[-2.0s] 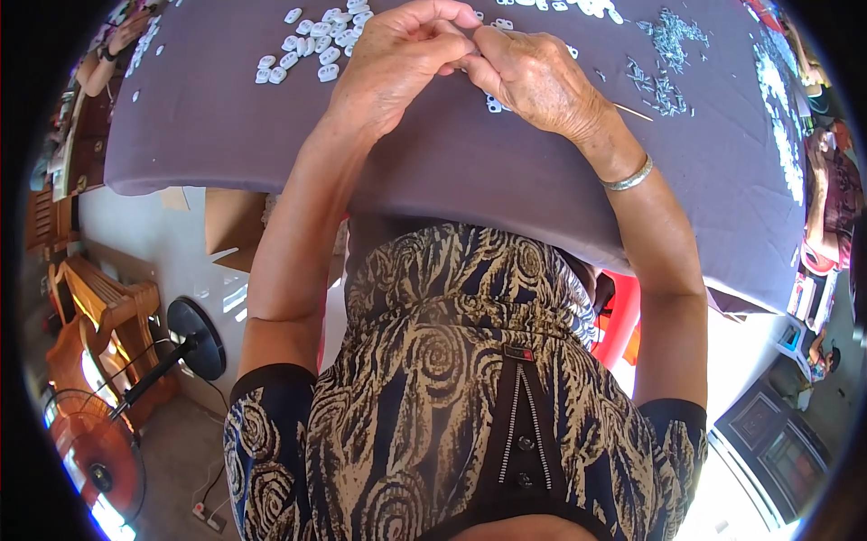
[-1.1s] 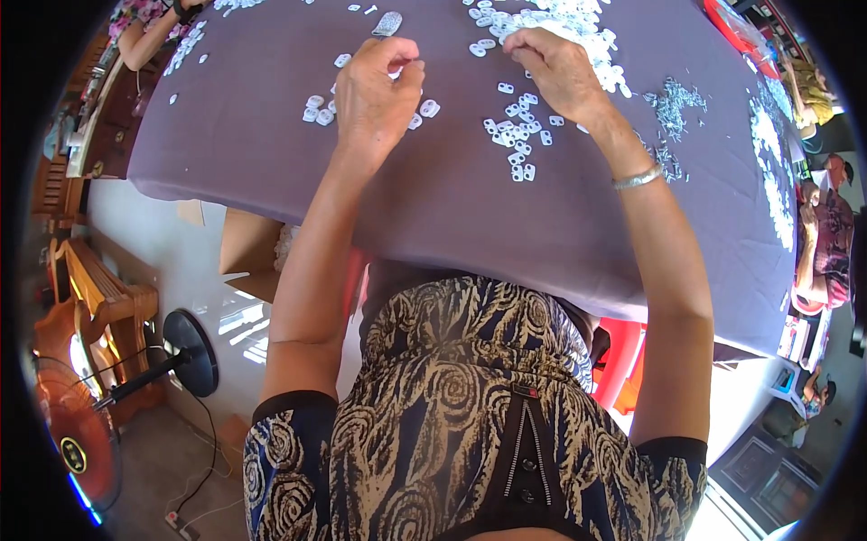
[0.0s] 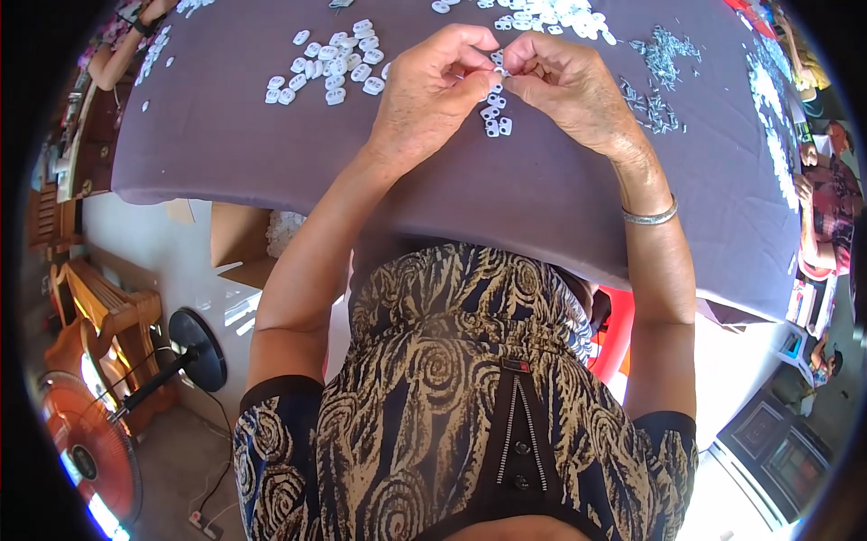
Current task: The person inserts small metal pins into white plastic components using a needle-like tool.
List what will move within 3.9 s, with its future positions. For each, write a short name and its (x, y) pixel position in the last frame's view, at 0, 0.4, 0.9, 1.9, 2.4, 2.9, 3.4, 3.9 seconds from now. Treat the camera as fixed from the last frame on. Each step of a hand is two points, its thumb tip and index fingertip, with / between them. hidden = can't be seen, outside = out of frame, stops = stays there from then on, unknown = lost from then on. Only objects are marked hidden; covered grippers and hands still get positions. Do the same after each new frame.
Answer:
left hand: (494, 79)/(494, 47) (482, 73)/(484, 46) (473, 74)/(476, 50) (488, 75)/(488, 59) (493, 81)/(495, 67) stops
right hand: (509, 78)/(511, 79) (501, 75)/(493, 77) (510, 71)/(508, 70) (599, 93)/(605, 94) (613, 93)/(611, 94) (613, 98)/(613, 97) (620, 92)/(621, 91) (618, 92)/(620, 92)

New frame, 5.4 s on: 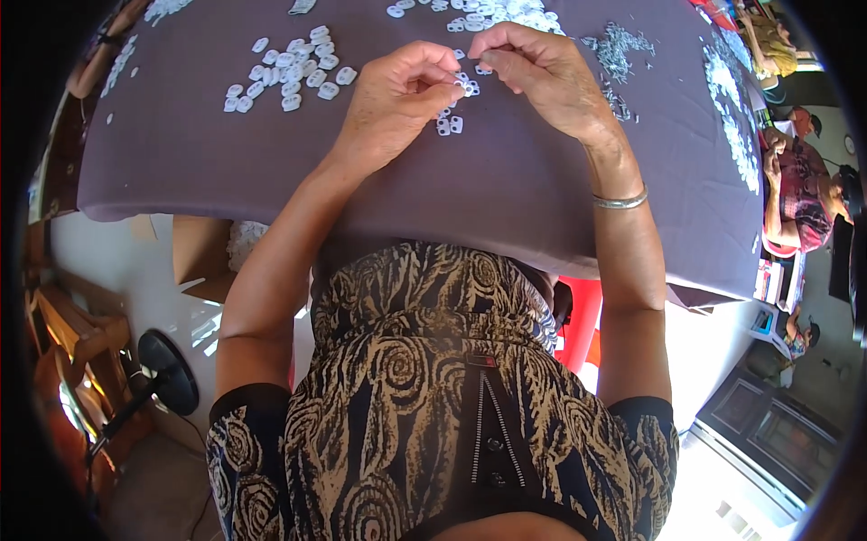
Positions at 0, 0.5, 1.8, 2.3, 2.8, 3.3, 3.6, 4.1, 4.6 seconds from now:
white two-hole plastic plate: (461, 83) (453, 74) (443, 72) (419, 75) (424, 123) (446, 58) (459, 72) stops
white oval plastic cover: hidden hidden (395, 5) (395, 5) (394, 39) (467, 39) (471, 40) (464, 51) (460, 52)
small metal pin: (470, 55) (452, 68) (443, 66) (422, 69) hidden hidden hidden hidden hidden
left hand: (459, 89)/(459, 68) (451, 78)/(441, 49) (447, 80)/(431, 56) (423, 79)/(407, 60) (420, 132)/(406, 110) (444, 68)/(431, 52) (457, 83)/(446, 60) stops
right hand: (486, 59)/(479, 61) (458, 58)/(451, 58) (452, 62)/(457, 68) (474, 39)/(472, 41) (414, 47)/(397, 42) (473, 55)/(466, 50) (481, 50)/(486, 50) (478, 58)/(488, 64) (471, 59)/(481, 66)

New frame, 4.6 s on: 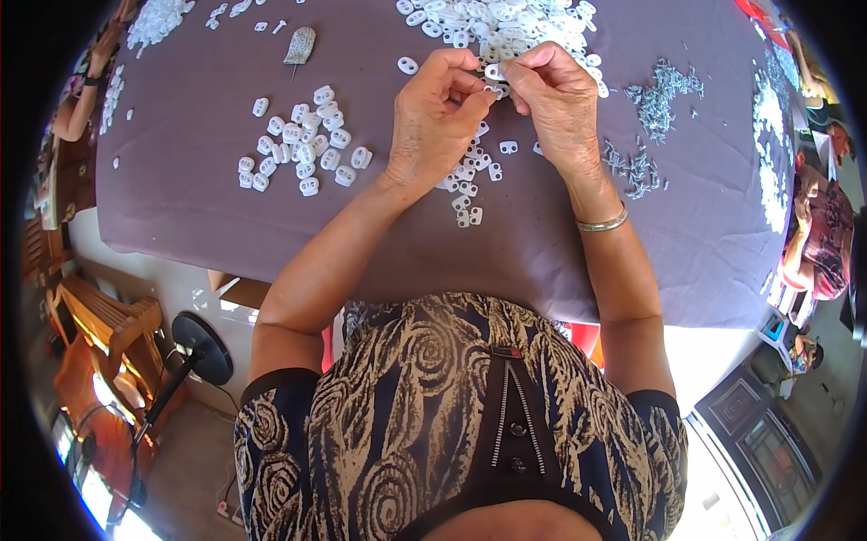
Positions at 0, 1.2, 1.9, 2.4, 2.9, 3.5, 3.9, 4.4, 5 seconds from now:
white two-hole plastic plate: (496, 89) (490, 89) (485, 97) (446, 126) (366, 152) stops
white oval plastic cover: (496, 72) (490, 83) (483, 92) (445, 125) (366, 152) stops
white oval plastic cover: (408, 65) (408, 65) (408, 65) (408, 65) (408, 65) (521, 90) (557, 112) stops
white two-hole plastic plate: (538, 147) (538, 147) (538, 147) (538, 147) (538, 147) (538, 147) (538, 147) (553, 148) (554, 129)
left hand: (491, 95)/(477, 69) (479, 88)/(478, 64) (481, 93)/(482, 70) (436, 119)/(439, 101) (328, 76)/(325, 64) (449, 66)/(455, 51) (456, 77)/(460, 64) (450, 75)/(454, 61) (523, 124)/(537, 92)
right hand: (506, 65)/(516, 75) (485, 102)/(482, 72) (477, 110)/(489, 94) (452, 134)/(470, 114) (425, 67)/(430, 52) (532, 87)/(520, 85) (593, 114)/(597, 109) (557, 145)/(562, 137) (558, 131)/(565, 113)

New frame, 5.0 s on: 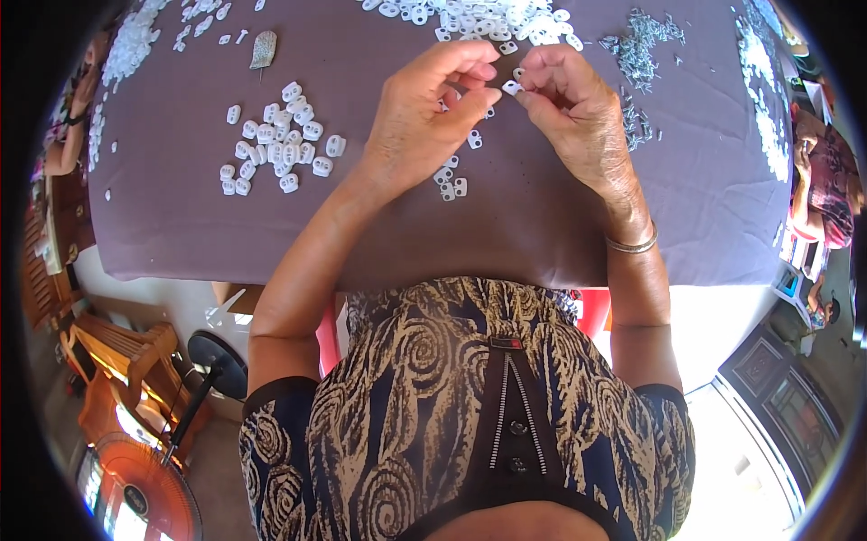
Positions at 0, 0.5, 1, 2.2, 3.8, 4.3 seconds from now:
white two-hole plastic plate: (512, 88) (517, 91) (512, 95) (486, 102) (476, 77) (509, 98)
small metal pin: hidden hidden hidden hidden (556, 101) (514, 88)
left hand: (486, 91)/(493, 57) (509, 92)/(513, 56) (504, 90)/(505, 64) (484, 104)/(492, 83) (471, 78)/(479, 54) (499, 99)/(514, 78)
right hand: (525, 93)/(529, 73) (530, 96)/(536, 69) (527, 98)/(524, 89) (508, 110)/(513, 99) (560, 105)/(564, 107) (527, 82)/(514, 86)

